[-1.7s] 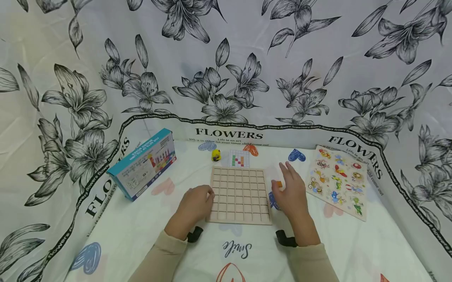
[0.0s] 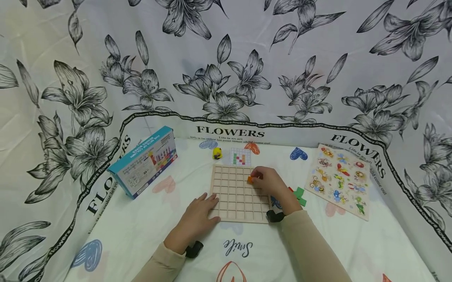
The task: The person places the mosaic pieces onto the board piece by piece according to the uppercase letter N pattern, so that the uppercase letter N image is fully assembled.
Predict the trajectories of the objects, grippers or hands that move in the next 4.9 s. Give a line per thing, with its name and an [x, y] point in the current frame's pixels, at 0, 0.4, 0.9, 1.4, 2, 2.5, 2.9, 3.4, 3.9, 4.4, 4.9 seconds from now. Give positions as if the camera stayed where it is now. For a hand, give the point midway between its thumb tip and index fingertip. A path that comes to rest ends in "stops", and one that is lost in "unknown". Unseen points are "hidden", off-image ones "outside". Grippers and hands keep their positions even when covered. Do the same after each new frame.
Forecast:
orange square tile: [282, 193] [282, 193] [282, 193] [282, 193] [282, 193] [281, 192] [269, 186] [248, 187] stops
right hand: [247, 179] [243, 180] [243, 183] [243, 184] [277, 187] [276, 193] [264, 186] [244, 186] [244, 190] [245, 193] [278, 188]

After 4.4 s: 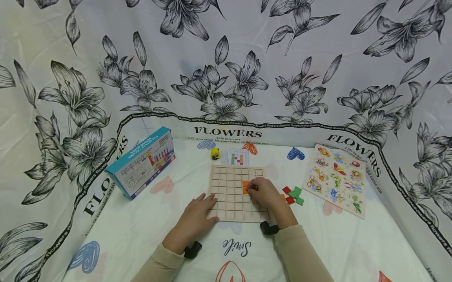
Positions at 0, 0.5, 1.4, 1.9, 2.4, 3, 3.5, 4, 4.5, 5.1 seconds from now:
orange square tile: [282, 198] [282, 198] [282, 197] [261, 192] [246, 194] [246, 197] stops
right hand: [243, 193] [276, 188] [279, 199] [258, 191] [243, 193] [242, 198] [242, 198] [282, 189] [286, 191] [281, 191]

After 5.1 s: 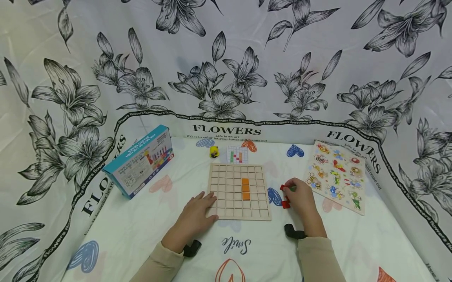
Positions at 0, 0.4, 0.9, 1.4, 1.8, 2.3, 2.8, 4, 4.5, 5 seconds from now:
red square tile: [282, 187] [252, 194] [246, 200] [246, 204] stops
red square tile: [285, 204] [285, 204] [285, 204] [285, 204] [285, 204] [285, 204] [285, 204] [239, 191] [238, 192] [237, 196]
right hand: [280, 188] [251, 194] [242, 199] [242, 205] [242, 206] [277, 199] [280, 206] [235, 188] [233, 192] [232, 196]

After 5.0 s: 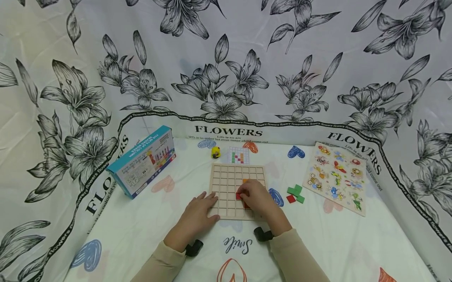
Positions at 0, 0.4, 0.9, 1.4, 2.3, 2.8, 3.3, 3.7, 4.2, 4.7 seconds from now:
red square tile: [291, 199] [291, 199] [290, 199] [290, 199] [283, 192] [234, 183] [231, 188] stops
green square tile: [290, 190] [290, 190] [290, 190] [290, 190] [290, 190] [290, 190] [290, 190] [290, 190] [290, 190] [270, 186]
right hand: [233, 196] [234, 195] [276, 189] [286, 199] [279, 194] [229, 183] [225, 187] [225, 189] [245, 183] [289, 188]

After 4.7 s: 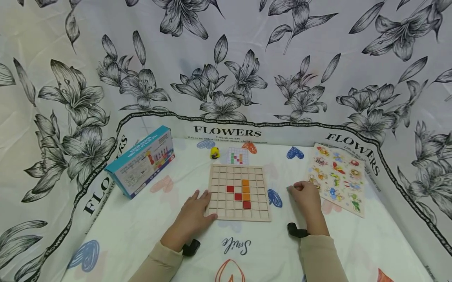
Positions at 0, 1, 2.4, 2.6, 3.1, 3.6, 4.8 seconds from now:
green square tile: [271, 185] [233, 177] [222, 182] stops
green square tile: [295, 193] [295, 193] [295, 193] [295, 193] [295, 192] [294, 191] [223, 184]
right hand: [288, 188] [229, 177] [223, 175] [246, 170] [290, 190] [288, 193] [219, 182]

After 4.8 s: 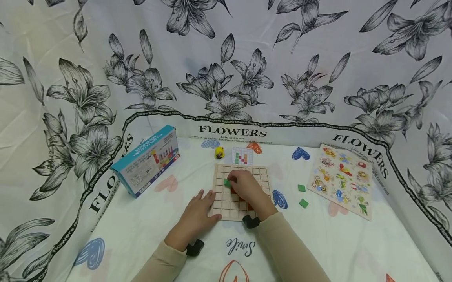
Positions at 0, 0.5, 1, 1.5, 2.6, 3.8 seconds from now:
green square tile: [304, 204] [304, 204] [304, 204] [304, 204] [304, 203] [237, 193]
right hand: [223, 183] [220, 187] [221, 189] [222, 188] [296, 204] [231, 192]

